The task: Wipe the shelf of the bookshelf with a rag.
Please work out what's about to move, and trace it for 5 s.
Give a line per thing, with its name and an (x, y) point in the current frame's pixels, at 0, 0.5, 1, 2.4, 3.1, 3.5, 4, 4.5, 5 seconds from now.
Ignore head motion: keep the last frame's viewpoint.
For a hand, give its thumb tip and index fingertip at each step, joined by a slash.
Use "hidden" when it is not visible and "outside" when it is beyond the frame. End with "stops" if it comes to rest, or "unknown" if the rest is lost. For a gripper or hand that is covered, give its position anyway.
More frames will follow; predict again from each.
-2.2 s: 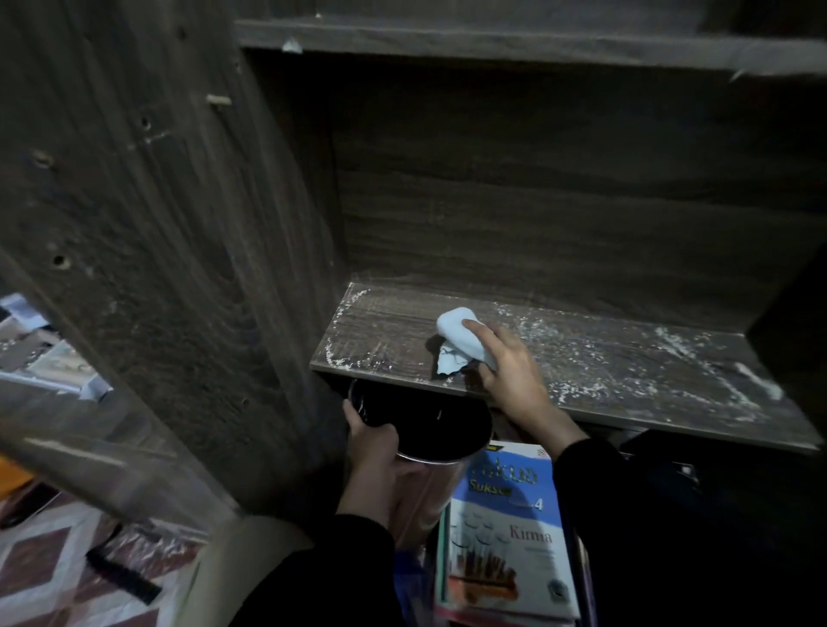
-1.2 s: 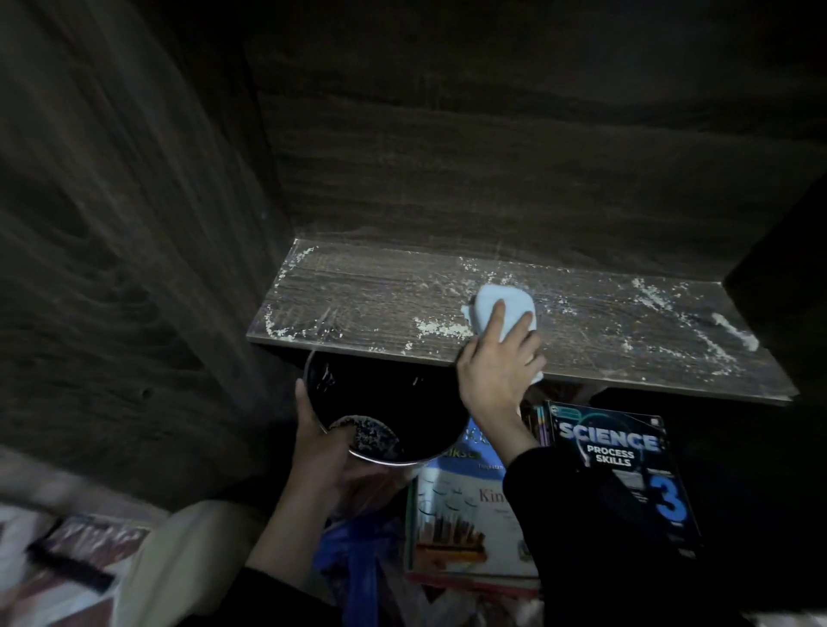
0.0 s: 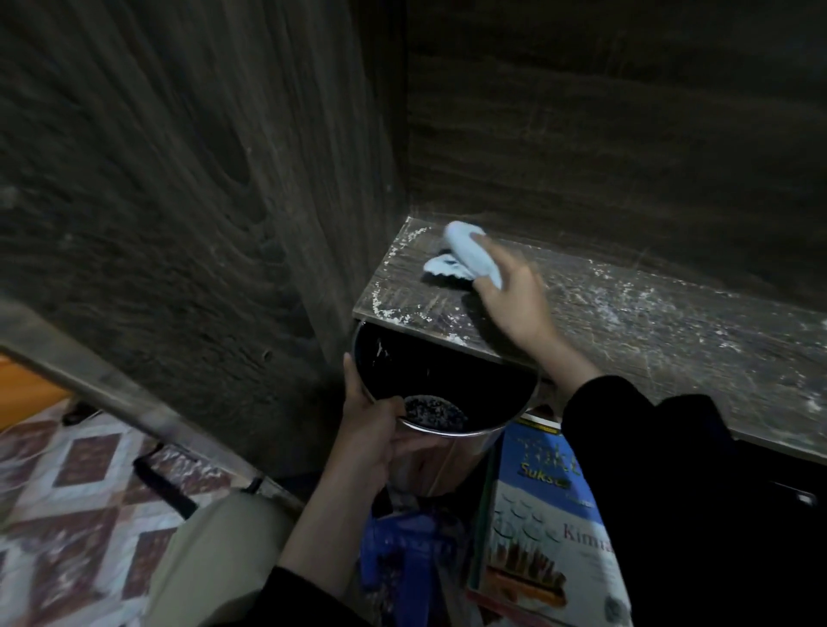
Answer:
light blue rag: (468, 255) (419, 230) (389, 286) (418, 317) (412, 235) (409, 233) (393, 321) (491, 267) (417, 307)
small metal bin: (439, 403) (427, 398) (435, 399) (429, 410) (428, 394) (428, 390) (430, 396) (434, 392) (436, 396)
left hand: (409, 413)/(354, 351) (397, 408)/(348, 346) (404, 409)/(354, 349) (403, 411)/(350, 353) (401, 407)/(353, 345) (402, 404)/(352, 341) (395, 400)/(344, 339) (402, 404)/(352, 343) (422, 402)/(372, 344)
right hand: (476, 277)/(474, 235) (409, 255)/(404, 224) (378, 326)/(366, 281) (435, 357)/(411, 317) (417, 261)/(396, 231) (416, 252)/(402, 215) (426, 340)/(381, 328) (488, 291)/(483, 254) (438, 321)/(413, 291)

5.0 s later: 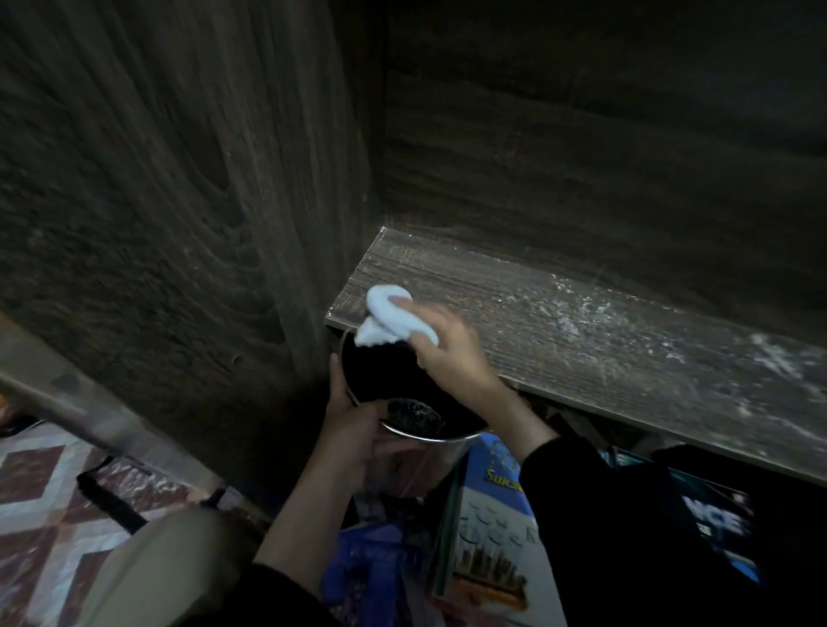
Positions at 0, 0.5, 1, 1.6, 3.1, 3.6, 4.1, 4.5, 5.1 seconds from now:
light blue rag: (392, 315) (822, 359) (684, 366) (455, 318) outside (782, 338) (817, 328) (720, 321) (665, 301)
small metal bin: (408, 403) (429, 415) (437, 420) (427, 421) (436, 417) stops
left hand: (394, 409)/(345, 351) (396, 422)/(372, 353) (411, 416)/(375, 357) (421, 414)/(367, 356) (414, 413)/(375, 357) (413, 411)/(376, 354) stops
right hand: (412, 329)/(388, 300) (805, 386)/outside (643, 384)/(676, 349) (452, 356)/(443, 303) outside (750, 353)/(782, 325) (813, 355)/outside (688, 331)/(718, 306) (675, 324)/(679, 290)

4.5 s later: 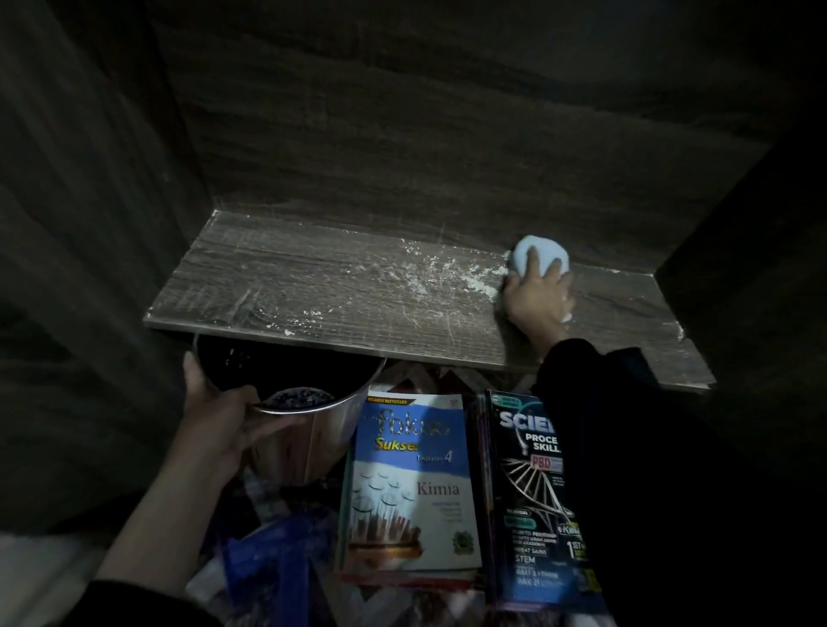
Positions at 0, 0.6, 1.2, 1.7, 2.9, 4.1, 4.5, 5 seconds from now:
light blue rag: (540, 260) (489, 248) (490, 279) (370, 274) (630, 286) (584, 277) (442, 250) (477, 255)
right hand: (516, 273)/(538, 247) (498, 268)/(499, 237) (460, 295)/(485, 268) (390, 299)/(378, 265) (624, 306)/(639, 279) (563, 295)/(581, 266) (439, 272)/(433, 239) (443, 268)/(467, 242)

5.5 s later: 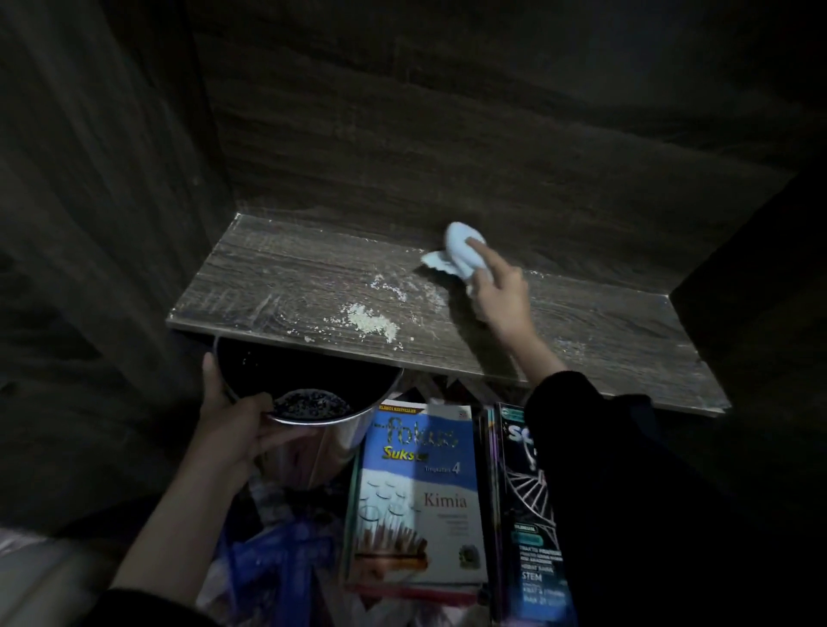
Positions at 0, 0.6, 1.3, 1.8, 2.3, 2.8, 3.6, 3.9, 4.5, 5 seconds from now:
light blue rag: (463, 253) (521, 300) (329, 298) (326, 286) (310, 272) (260, 251) (320, 279) (295, 325) (552, 277) (378, 245)
small metal bin: (308, 403) (309, 404) (303, 399) (308, 401) (278, 405) (269, 397) (267, 395) (271, 395) (287, 394) (286, 393)
left hand: (275, 406)/(219, 350) (279, 405)/(230, 347) (276, 405)/(219, 352) (274, 406)/(212, 356) (254, 411)/(188, 361) (241, 403)/(173, 357) (233, 405)/(165, 360) (246, 401)/(175, 358) (260, 405)/(196, 351) (258, 404)/(193, 353)
right hand: (476, 272)/(464, 246) (492, 319)/(517, 287) (338, 329)/(320, 287) (348, 305)/(328, 274) (308, 302)/(300, 261) (279, 265)/(261, 234) (329, 297)/(316, 276) (326, 337)/(293, 316) (524, 277)/(541, 277) (387, 251)/(384, 229)

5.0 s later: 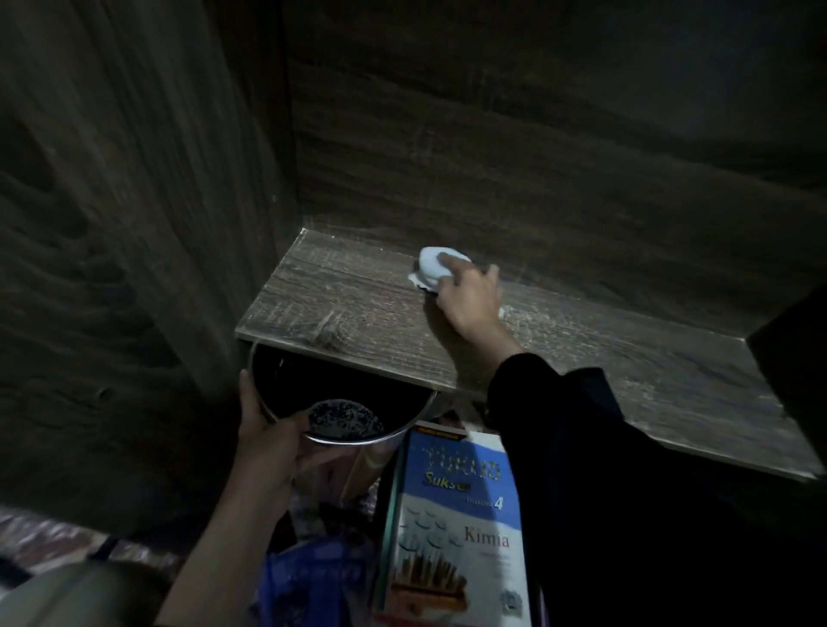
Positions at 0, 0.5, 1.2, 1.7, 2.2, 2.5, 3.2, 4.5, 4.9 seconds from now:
light blue rag: (439, 268) (453, 273) (402, 260) (305, 241) (301, 245) (288, 325) (345, 288) (311, 280) (269, 318)
small metal bin: (342, 412) (333, 412) (323, 409) (333, 405) (331, 405) (329, 403) (328, 406) (325, 408) (321, 411)
left hand: (317, 422)/(257, 364) (316, 415)/(261, 359) (308, 418)/(249, 366) (310, 420)/(249, 363) (305, 416)/(241, 363) (305, 416)/(240, 361) (303, 418)/(246, 364) (299, 419)/(240, 364) (294, 419)/(231, 363)
right hand: (449, 275)/(445, 252) (410, 276)/(449, 252) (362, 272)/(396, 240) (315, 251)/(294, 235) (318, 253)/(303, 220) (312, 332)/(271, 308) (350, 310)/(339, 273) (332, 294)/(315, 264) (298, 341)/(255, 322)

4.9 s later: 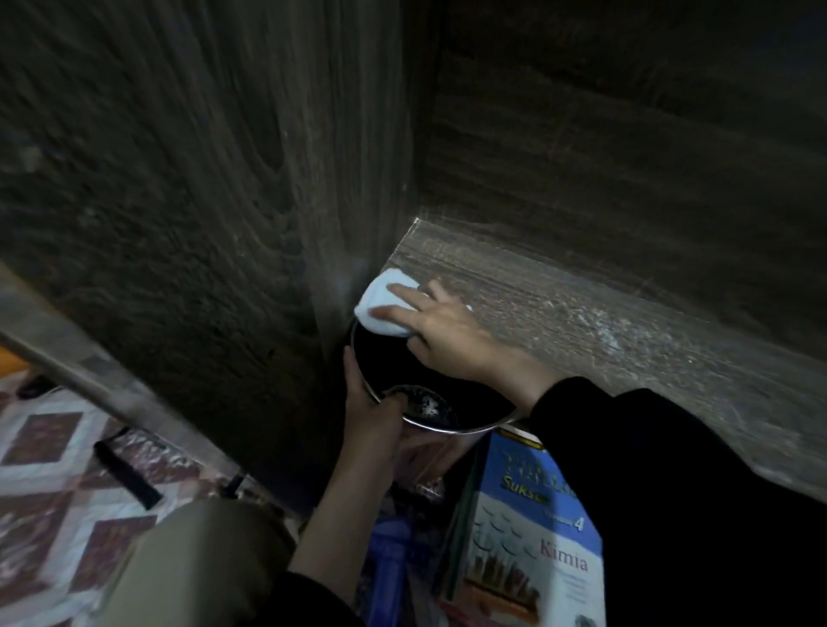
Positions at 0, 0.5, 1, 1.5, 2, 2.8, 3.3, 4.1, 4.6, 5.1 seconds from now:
light blue rag: (389, 303) (425, 219) (406, 260) (450, 352) (432, 314) (459, 313) (760, 374) (502, 324) (722, 345) (695, 323)
small metal bin: (429, 398) (435, 392) (424, 392) (430, 398) (427, 398) (432, 409) (445, 410) (451, 411) (455, 410) (459, 408)
left hand: (404, 402)/(351, 340) (405, 401)/(353, 341) (404, 401)/(355, 336) (404, 401)/(357, 340) (409, 397)/(358, 342) (419, 405)/(372, 344) (418, 408)/(372, 344) (425, 409)/(382, 346) (433, 410)/(390, 346) (436, 409)/(396, 343)
right hand: (413, 327)/(374, 304) (441, 239)/(424, 210) (403, 291)/(390, 249) (488, 351)/(441, 340) (438, 365)/(415, 323) (442, 356)/(441, 307) (743, 421)/(749, 372) (521, 361)/(501, 325) (679, 355)/(706, 330) (701, 353)/(692, 319)

